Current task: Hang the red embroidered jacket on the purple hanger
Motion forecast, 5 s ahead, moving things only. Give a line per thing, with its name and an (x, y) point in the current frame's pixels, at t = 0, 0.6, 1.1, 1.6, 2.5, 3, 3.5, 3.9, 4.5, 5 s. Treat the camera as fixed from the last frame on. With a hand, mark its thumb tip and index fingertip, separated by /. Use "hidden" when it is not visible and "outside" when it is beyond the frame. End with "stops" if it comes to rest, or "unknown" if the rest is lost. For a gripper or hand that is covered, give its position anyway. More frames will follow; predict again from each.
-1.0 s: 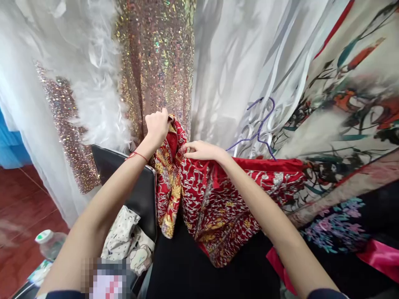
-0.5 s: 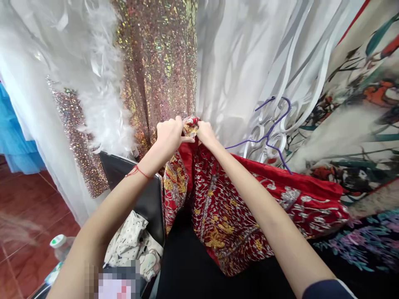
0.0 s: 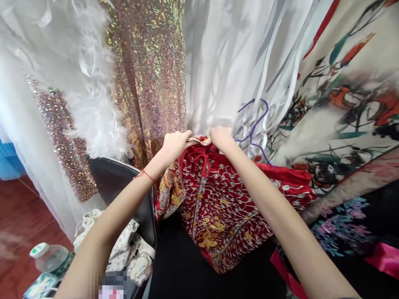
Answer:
red embroidered jacket: (171, 181) (187, 191) (190, 191) (193, 196) (199, 183) (175, 174) (181, 174) (225, 150) (234, 156) (254, 158)
left hand: (195, 140)/(188, 138) (224, 145)/(213, 153) (239, 137)/(234, 151) unknown
right hand: (214, 133)/(213, 135) (262, 156)/(260, 160) (253, 169)/(242, 161) (254, 164)/(259, 163) (260, 179)/(256, 173) (273, 191)/(264, 186) (294, 178)/(283, 176) (320, 169)/(311, 173) (313, 191)/(308, 193) (375, 187)/(364, 193)

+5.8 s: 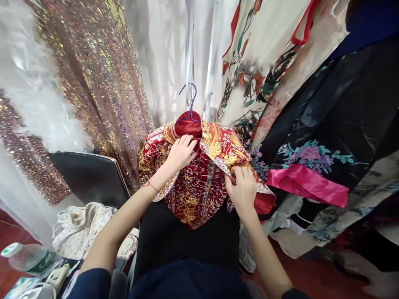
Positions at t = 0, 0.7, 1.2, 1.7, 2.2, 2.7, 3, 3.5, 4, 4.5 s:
red embroidered jacket: (196, 154) (192, 159) (192, 166) (197, 166) (192, 169) (187, 168) (189, 169) (192, 169) (193, 173) (194, 172)
left hand: (194, 152)/(195, 144) (195, 142)/(199, 139) (207, 186)/(206, 185) (185, 165)/(184, 163) (187, 190)/(185, 190) (179, 186)/(174, 190) (173, 180)/(172, 180) (209, 187)/(206, 189) (194, 195)/(195, 197) (197, 182)/(197, 180)
right hand: (227, 175)/(227, 174) (217, 186)/(211, 189) (229, 139)/(230, 141) (228, 141)/(238, 153) (212, 145)/(219, 146) (215, 145)/(221, 141) (202, 147)/(212, 134) (208, 145)/(215, 134) (177, 141)/(181, 138) (182, 130)/(182, 132)

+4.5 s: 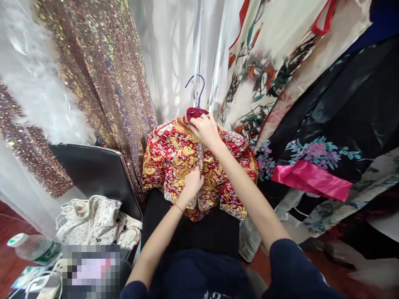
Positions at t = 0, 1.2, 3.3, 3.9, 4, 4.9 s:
red embroidered jacket: (198, 166) (195, 165) (195, 159) stops
left hand: (201, 176)/(201, 175) (169, 133)/(164, 133) (188, 196)/(188, 198) (191, 199)/(190, 198) stops
right hand: (189, 124)/(188, 126) (214, 118)/(214, 119) unknown

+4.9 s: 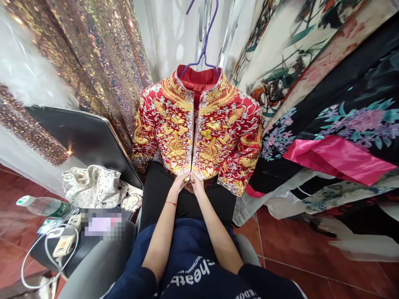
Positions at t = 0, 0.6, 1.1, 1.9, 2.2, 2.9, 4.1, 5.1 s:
red embroidered jacket: (196, 130) (197, 132) (201, 132) (200, 128) (192, 131) (198, 124) (194, 116) (195, 118)
right hand: (191, 174)/(194, 171) (193, 172)/(192, 172) (187, 177)/(188, 177) (183, 168)/(183, 169) (186, 144)/(184, 149) (189, 140)/(190, 145) (185, 123)/(181, 127) (192, 104)/(193, 118)

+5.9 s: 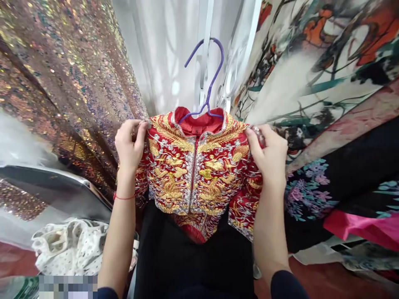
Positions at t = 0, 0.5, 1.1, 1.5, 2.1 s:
red embroidered jacket: (198, 168) (195, 173) (202, 175) (199, 177) (205, 171)
left hand: (145, 127)/(144, 134) (139, 145)/(135, 162) (160, 156)/(144, 169) (158, 155)/(143, 167) (160, 167)/(140, 156)
right hand: (247, 133)/(251, 143) (248, 140)/(257, 156) (213, 157)/(211, 167) (196, 155)/(197, 171) (198, 186)/(198, 199)

